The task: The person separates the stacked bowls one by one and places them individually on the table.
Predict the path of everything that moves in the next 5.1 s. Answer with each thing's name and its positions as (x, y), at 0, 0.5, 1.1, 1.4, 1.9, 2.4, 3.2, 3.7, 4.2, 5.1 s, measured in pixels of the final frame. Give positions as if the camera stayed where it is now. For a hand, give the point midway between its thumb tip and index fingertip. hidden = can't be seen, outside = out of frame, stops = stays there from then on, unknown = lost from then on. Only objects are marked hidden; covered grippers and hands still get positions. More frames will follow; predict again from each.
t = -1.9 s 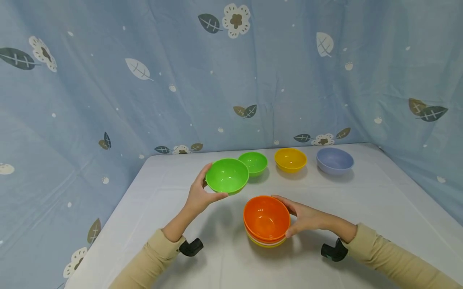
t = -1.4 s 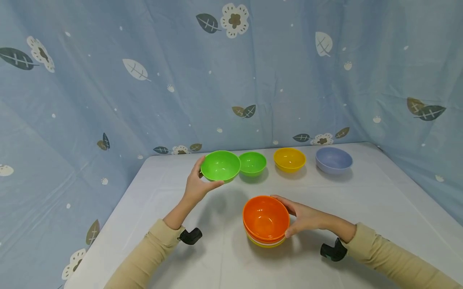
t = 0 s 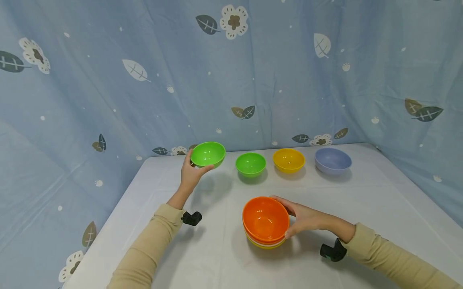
green bowl: (208, 155) (206, 157) (205, 163) (205, 166) stops
left hand: (199, 157) (198, 158) (198, 164) (197, 166) (199, 169) (199, 171) (199, 171) (198, 170) (203, 170) (235, 197)

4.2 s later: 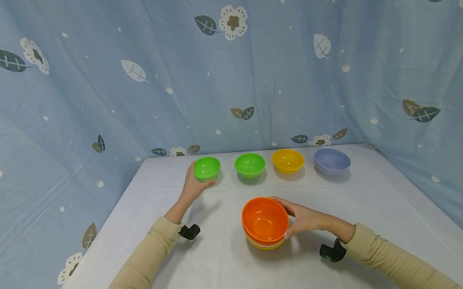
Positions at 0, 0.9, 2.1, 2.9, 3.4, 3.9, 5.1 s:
large orange bowl: (265, 219) (265, 219) (264, 219) (264, 219) (264, 219) (264, 217) (287, 198)
left hand: (203, 170) (235, 197) (251, 221) (251, 221) (252, 222) stops

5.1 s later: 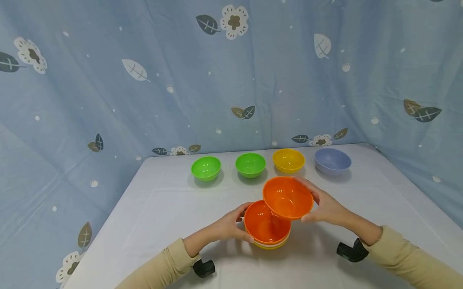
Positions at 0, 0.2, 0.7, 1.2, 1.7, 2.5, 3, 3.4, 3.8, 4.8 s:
large orange bowl: (288, 198) (296, 193) (317, 189) (334, 187) (345, 188) (350, 192) stops
right hand: (296, 198) (303, 194) (326, 189) (342, 188) (352, 189) (357, 194) (358, 196) (358, 196) (358, 194) (321, 199)

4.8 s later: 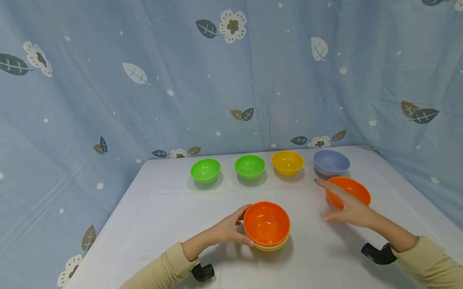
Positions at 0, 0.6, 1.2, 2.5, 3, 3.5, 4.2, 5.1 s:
small orange bowl: (267, 223) (267, 223) (267, 223) (269, 214) (281, 196) (291, 189) (293, 194) (293, 194)
right hand: (319, 200) (296, 214) (276, 221) (275, 215) (287, 196) (296, 189) (298, 194) (296, 195)

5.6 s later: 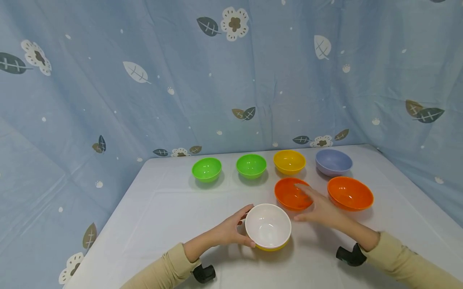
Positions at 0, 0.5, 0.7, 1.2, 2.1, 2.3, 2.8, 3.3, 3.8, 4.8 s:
white bowl: (268, 226) (268, 226) (268, 226) (268, 226) (268, 226) (267, 224) (254, 211) (238, 202) (222, 198) (206, 200)
left hand: (253, 225) (254, 226) (255, 226) (256, 228) (257, 227) (255, 224) (243, 212) (228, 204) (213, 200) (195, 202)
right hand: (293, 202) (285, 221) (282, 225) (279, 227) stops

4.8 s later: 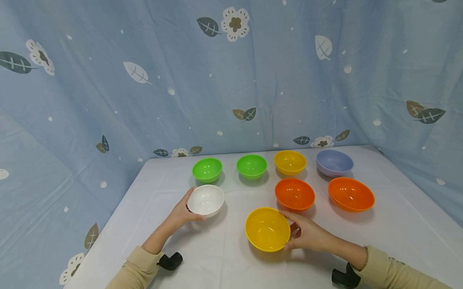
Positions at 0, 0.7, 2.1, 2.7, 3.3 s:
yellow bowl: (268, 230) (267, 230) (254, 206) (250, 198) (251, 198)
right hand: (280, 230) (278, 230) (260, 208) (255, 201) (259, 198)

